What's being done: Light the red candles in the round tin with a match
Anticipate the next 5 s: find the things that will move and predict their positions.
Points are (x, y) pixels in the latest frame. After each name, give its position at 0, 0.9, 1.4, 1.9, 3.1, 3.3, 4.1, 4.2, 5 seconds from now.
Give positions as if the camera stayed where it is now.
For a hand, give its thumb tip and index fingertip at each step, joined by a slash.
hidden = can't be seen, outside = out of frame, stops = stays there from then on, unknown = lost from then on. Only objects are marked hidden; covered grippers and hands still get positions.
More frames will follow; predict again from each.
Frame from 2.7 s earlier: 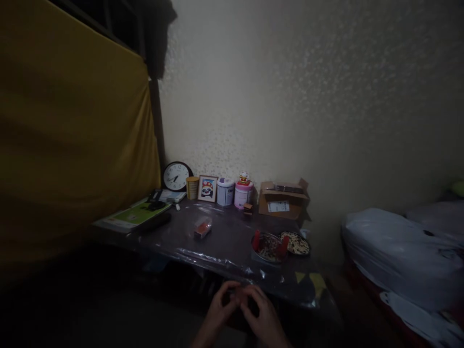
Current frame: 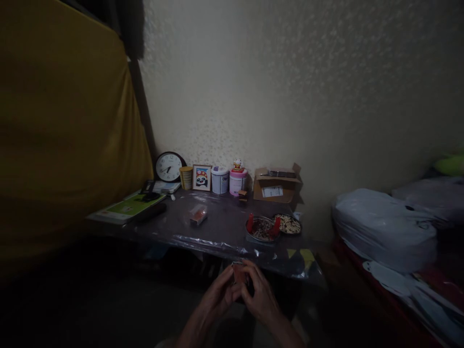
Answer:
small brown matchbox: (239, 274) (240, 284) (240, 284) (237, 285) (238, 288) (238, 288) (237, 291) stops
left hand: (234, 271)/(240, 265) (236, 275)/(246, 274) (237, 274)/(246, 273) (237, 275)/(243, 271) (238, 277)/(246, 275) (238, 277)/(247, 275) (237, 280)/(246, 281) stops
right hand: (245, 283)/(238, 273) (247, 270)/(247, 275) (247, 269)/(247, 274) (248, 276)/(242, 277) (248, 281)/(243, 285) (247, 281)/(246, 287) (247, 285)/(246, 291) stops

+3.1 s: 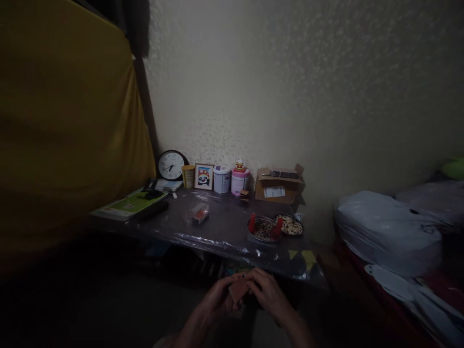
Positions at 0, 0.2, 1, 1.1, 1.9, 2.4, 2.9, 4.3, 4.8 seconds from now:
small brown matchbox: (239, 288) (239, 288) (238, 291) (239, 291) (239, 294) (238, 295) (239, 294) (237, 275) (234, 268)
wooden matchstick: hidden hidden hidden hidden hidden (248, 289) (249, 287) (246, 268) (244, 262)
left hand: (240, 277)/(247, 276) (239, 277)/(248, 275) (238, 280)/(247, 281) (239, 280)/(247, 281) (240, 281)/(250, 282) (240, 284)/(251, 283) (239, 282)/(250, 282) (233, 268)/(238, 259) (231, 264)/(234, 255)
right hand: (249, 282)/(244, 285) (248, 281)/(247, 287) (249, 285)/(247, 292) (249, 286)/(246, 291) (249, 288)/(247, 292) (250, 291)/(249, 295) (255, 291)/(253, 294) (248, 271)/(249, 275) (244, 280)/(242, 271)

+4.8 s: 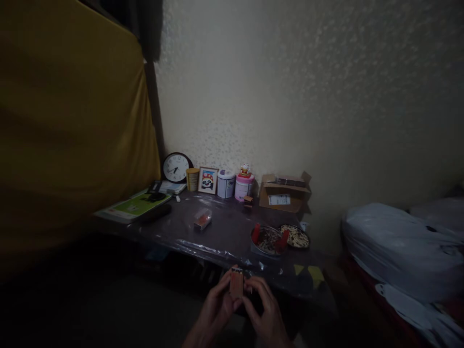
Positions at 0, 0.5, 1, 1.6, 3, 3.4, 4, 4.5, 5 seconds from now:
small brown matchbox: (236, 283) (240, 288) (240, 290) (241, 291) (246, 284) (245, 283) (237, 288) stops
wooden matchstick: (247, 277) hidden hidden hidden hidden hidden (253, 280) (260, 275) (251, 281)
left hand: (233, 279)/(237, 269) (235, 281)/(242, 274) (234, 282)/(242, 277) (235, 284)/(243, 280) (241, 281)/(245, 274) (244, 290)/(245, 275) (236, 287)/(238, 278) stops
right hand: (246, 297)/(245, 287) (245, 301)/(246, 279) (244, 301)/(246, 280) (244, 303)/(246, 284) (251, 292)/(250, 283) (250, 292)/(249, 285) (265, 277)/(259, 277) (269, 274)/(267, 274) (257, 279)/(256, 282)

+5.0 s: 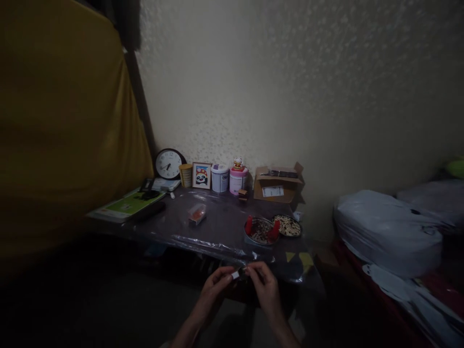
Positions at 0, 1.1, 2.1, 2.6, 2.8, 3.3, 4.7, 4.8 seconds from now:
small brown matchbox: (232, 277) (231, 278) (220, 283) (205, 294) stops
wooden matchstick: (244, 270) (238, 274) (264, 258) (270, 249) (270, 246) (267, 241) (256, 217) (255, 217)
left hand: (231, 276)/(233, 270) (229, 276)/(231, 272) (219, 276)/(225, 275) (204, 286)/(211, 283) stops
right hand: (249, 267)/(248, 270) (245, 276)/(240, 277) (272, 262)/(269, 262) (279, 254)/(275, 254) (278, 251)/(275, 251) (274, 244)/(271, 243) (262, 220)/(260, 220) (261, 220)/(260, 220)

